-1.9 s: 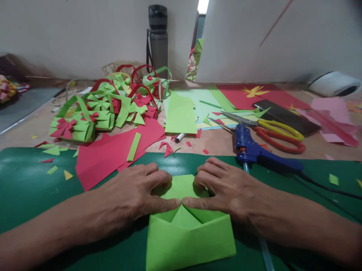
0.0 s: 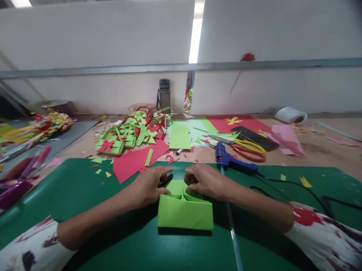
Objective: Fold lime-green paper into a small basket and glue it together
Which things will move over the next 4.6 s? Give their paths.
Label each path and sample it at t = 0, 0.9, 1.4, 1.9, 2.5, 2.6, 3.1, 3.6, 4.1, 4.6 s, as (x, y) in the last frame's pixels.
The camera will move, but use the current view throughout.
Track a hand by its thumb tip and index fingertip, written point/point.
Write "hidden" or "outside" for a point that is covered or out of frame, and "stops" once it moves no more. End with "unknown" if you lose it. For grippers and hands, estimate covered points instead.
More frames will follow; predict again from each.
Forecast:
folded lime-green paper basket: (184, 207) (188, 217) (190, 236) (191, 244) (184, 208) (185, 204) (187, 192) (184, 196) stops
left hand: (169, 193)/(173, 171) (176, 201)/(174, 192) (183, 200)/(182, 188) (177, 214)/(177, 206) (188, 195)/(184, 192) (189, 193)/(184, 191) (187, 188)/(186, 182) (185, 189)/(184, 186) stops
right hand: (190, 191)/(189, 186) (195, 202)/(193, 193) (193, 192)/(187, 184) (198, 221)/(198, 209) (195, 184)/(193, 177) (194, 180)/(190, 169) (189, 188)/(190, 187) (189, 192)/(187, 186) (188, 192)/(186, 185) (190, 195)/(187, 185)

